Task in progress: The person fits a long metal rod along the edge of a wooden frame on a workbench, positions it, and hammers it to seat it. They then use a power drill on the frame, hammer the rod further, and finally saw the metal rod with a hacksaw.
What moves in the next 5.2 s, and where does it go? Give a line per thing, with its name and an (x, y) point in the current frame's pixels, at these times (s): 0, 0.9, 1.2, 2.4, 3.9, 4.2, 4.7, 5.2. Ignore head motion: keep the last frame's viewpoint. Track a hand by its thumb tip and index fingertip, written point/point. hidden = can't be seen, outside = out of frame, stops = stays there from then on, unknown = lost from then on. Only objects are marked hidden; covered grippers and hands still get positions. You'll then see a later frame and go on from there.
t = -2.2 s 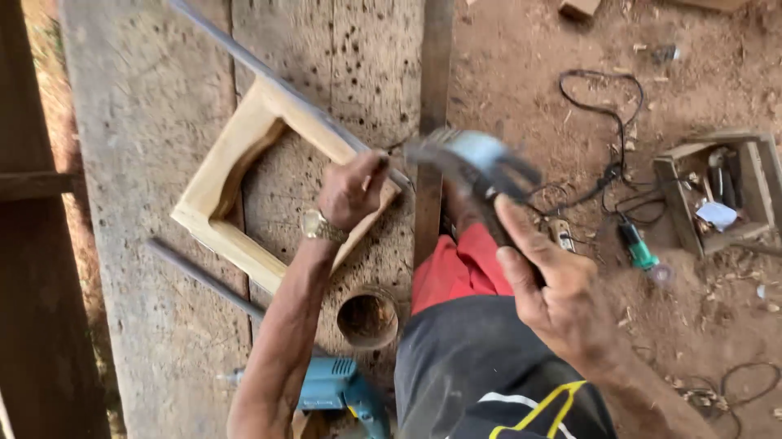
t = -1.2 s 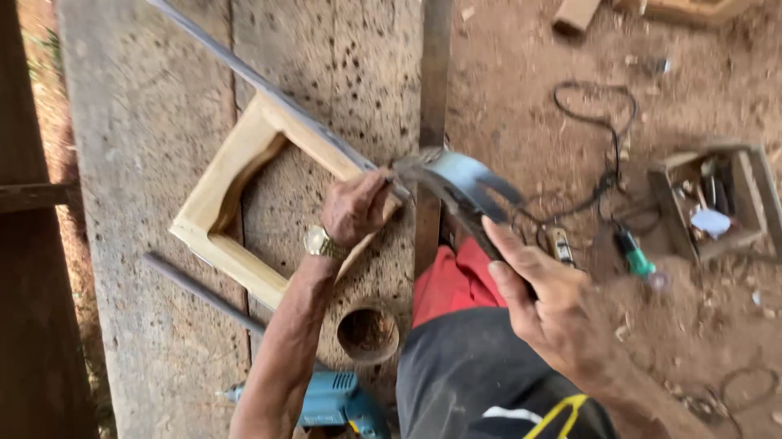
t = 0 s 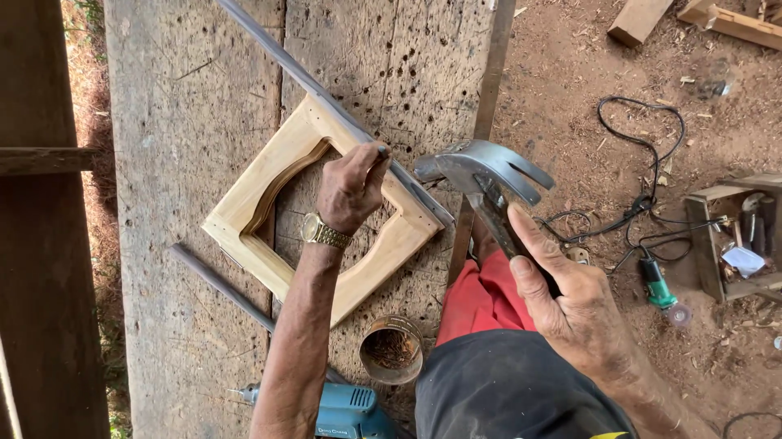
claw hammer: (499, 213) (467, 197) (494, 200) (491, 181) (404, 119) (423, 123) (405, 117) (417, 156)
small metal nail punch: (381, 154) (383, 154) (379, 153) (365, 147) (312, 98) (314, 106) (316, 116) (214, 235)
left hand: (389, 158)/(385, 152) (388, 159)/(386, 148) (386, 159)/(381, 156) (370, 163)/(370, 155) (320, 100)/(314, 91) (319, 110)/(315, 93) (317, 121)/(314, 118) (217, 231)/(218, 225)
right hand: (516, 266)/(521, 207) (484, 245)/(481, 191) (504, 258)/(496, 199) (506, 244)/(507, 186) (421, 160)/(413, 108) (409, 158)/(386, 103) (402, 166)/(377, 114) (429, 191)/(420, 146)

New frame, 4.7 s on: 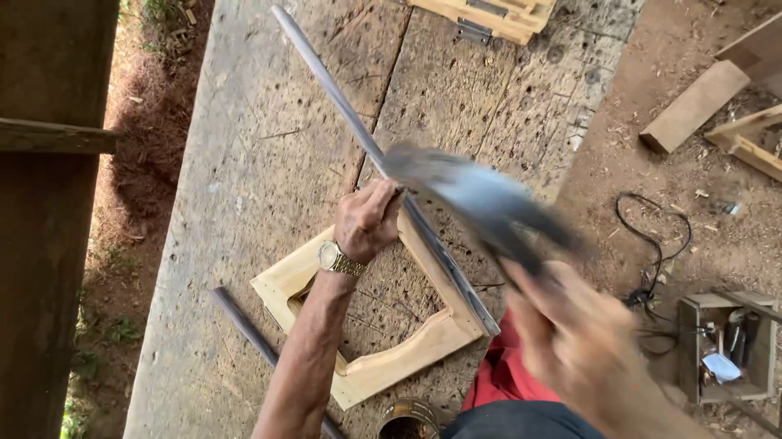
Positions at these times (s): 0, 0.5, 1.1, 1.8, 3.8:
claw hammer: (507, 238) (505, 276) outside outside outside
square wooden frame: (369, 302) (369, 302) (369, 302) (369, 302) (390, 352)
long gray rod: (379, 161) (379, 161) (379, 161) (379, 161) (379, 250)
small metal nail punch: (398, 190) (275, 296) hidden hidden hidden
left hand: (397, 194)/(396, 192) (281, 294)/(281, 285) outside outside (504, 332)/(465, 327)
right hand: (495, 288)/(487, 236) (512, 316)/(518, 275) outside outside outside

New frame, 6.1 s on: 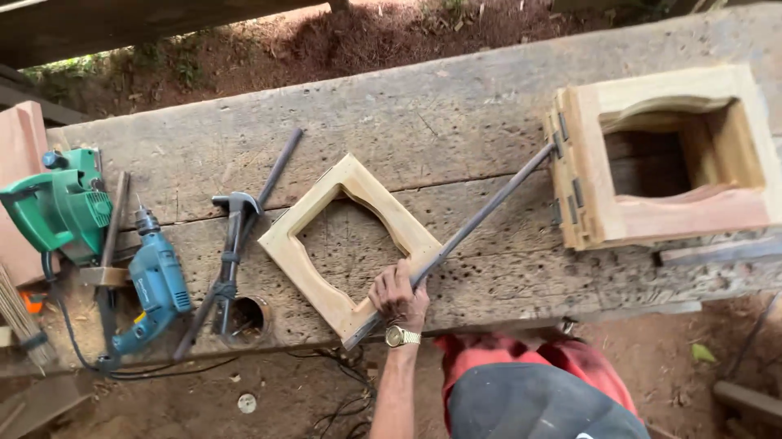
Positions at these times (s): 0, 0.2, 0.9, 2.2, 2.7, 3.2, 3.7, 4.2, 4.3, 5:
square wooden frame: (351, 248) (358, 244) (333, 251) (336, 259) (338, 255) (334, 254) (329, 250) stops
long gray rod: (455, 241) (459, 260) (433, 269) (422, 268) (424, 268) (422, 268) (421, 265) (424, 261) stops
hand saw with wooden handle: hidden hidden (433, 278) (440, 316) (444, 318) (445, 320) (463, 355) (460, 352) (460, 352) (445, 321)
left hand: (422, 278)/(401, 258) (422, 286)/(405, 265) (422, 277)/(411, 276) (418, 271)/(405, 272) (419, 273)/(408, 273) (415, 271)/(403, 273) (377, 251)/(376, 249) stops

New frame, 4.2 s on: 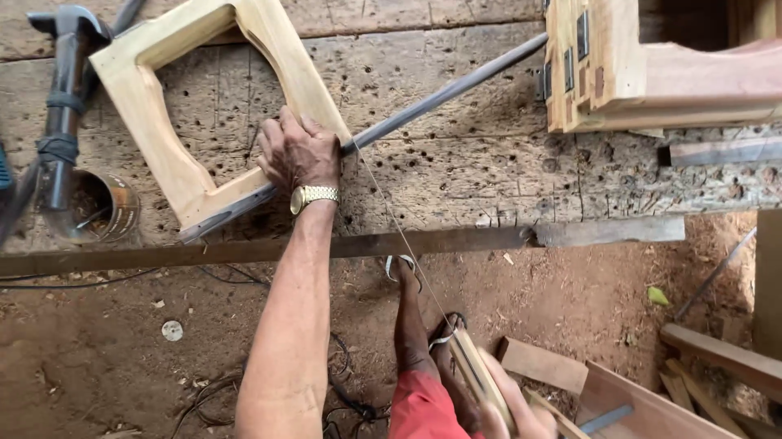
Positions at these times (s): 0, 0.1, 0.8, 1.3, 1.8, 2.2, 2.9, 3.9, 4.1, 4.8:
square wooden frame: (220, 107) (218, 102) (219, 103) (213, 96) (216, 109) (208, 104) (200, 110) (225, 119) (219, 110) (210, 94)
long gray rod: (367, 137) (368, 134) (366, 135) (364, 128) (368, 137) (361, 131) (358, 130) (373, 159) (372, 158) (363, 128)
hand saw with wooden handle: (409, 250) (410, 250) (392, 214) (394, 215) (390, 214) (383, 210) hidden (378, 226) (377, 233) (398, 241)
right hand: (491, 397)/(494, 352) (479, 374)/(483, 331) (442, 316)/(446, 277) (461, 355)/(467, 309) (454, 340)/(457, 298) (449, 351)/(457, 308) unknown

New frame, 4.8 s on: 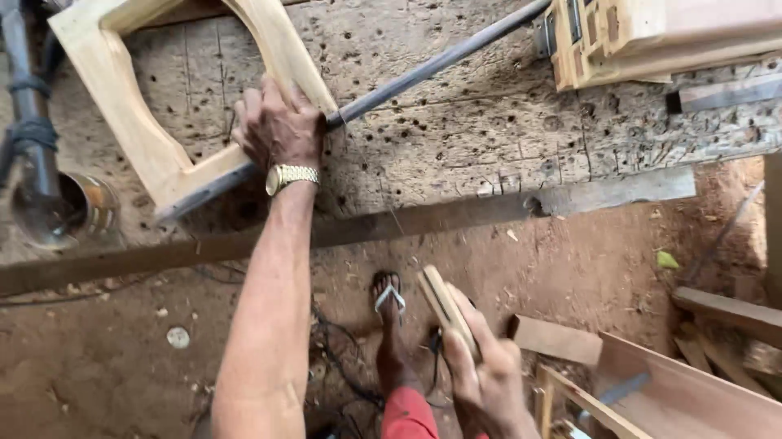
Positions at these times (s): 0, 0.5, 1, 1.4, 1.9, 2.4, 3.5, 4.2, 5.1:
square wooden frame: (193, 83) (193, 78) (213, 72) (204, 79) (232, 81) (224, 73) (232, 78) (240, 72) (257, 19)
long gray rod: (354, 110) (358, 115) (359, 128) (365, 140) (369, 126) (366, 116) (363, 127) (367, 123) (447, 63)
hand saw with wooden handle: (397, 222) (388, 203) (387, 200) (376, 210) (402, 229) (396, 198) (426, 259) (407, 216) (551, 172)
left hand: (299, 107)/(282, 102) (297, 96)/(274, 90) (299, 97)/(281, 94) (306, 99)/(280, 87) (315, 97)/(295, 88) (304, 89)/(279, 81) (306, 100)/(285, 88) (307, 97)/(285, 86) (347, 100)/(283, 75)
right hand: (457, 351)/(462, 310) (438, 307)/(442, 269) (432, 301)/(436, 262) (418, 324)/(427, 287) (442, 351)/(452, 305) (447, 322)/(451, 281) (474, 364)/(481, 318) (461, 353)/(468, 313) (548, 252)/(578, 203)

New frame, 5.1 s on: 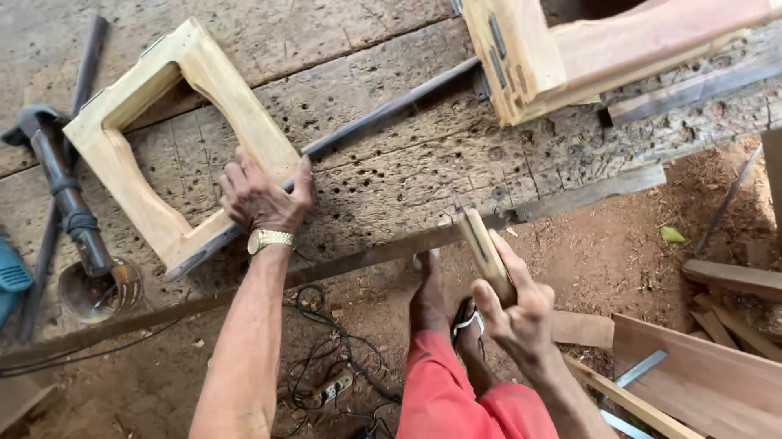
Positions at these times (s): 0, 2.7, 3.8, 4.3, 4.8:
square wooden frame: (183, 149) hidden (154, 220) stops
long gray rod: (385, 111) (727, 242) hidden hidden hidden
hand saw with wooden handle: (464, 217) hidden (227, 79) stops
flat dark wooden strip: (694, 90) outside hidden hidden hidden
left hand: (300, 159)/(239, 148) (724, 273)/(713, 249) (624, 282)/(585, 274) (344, 369)/(330, 366) (153, 316)/(138, 329)
right hand: (475, 285)/(501, 235) outside unknown

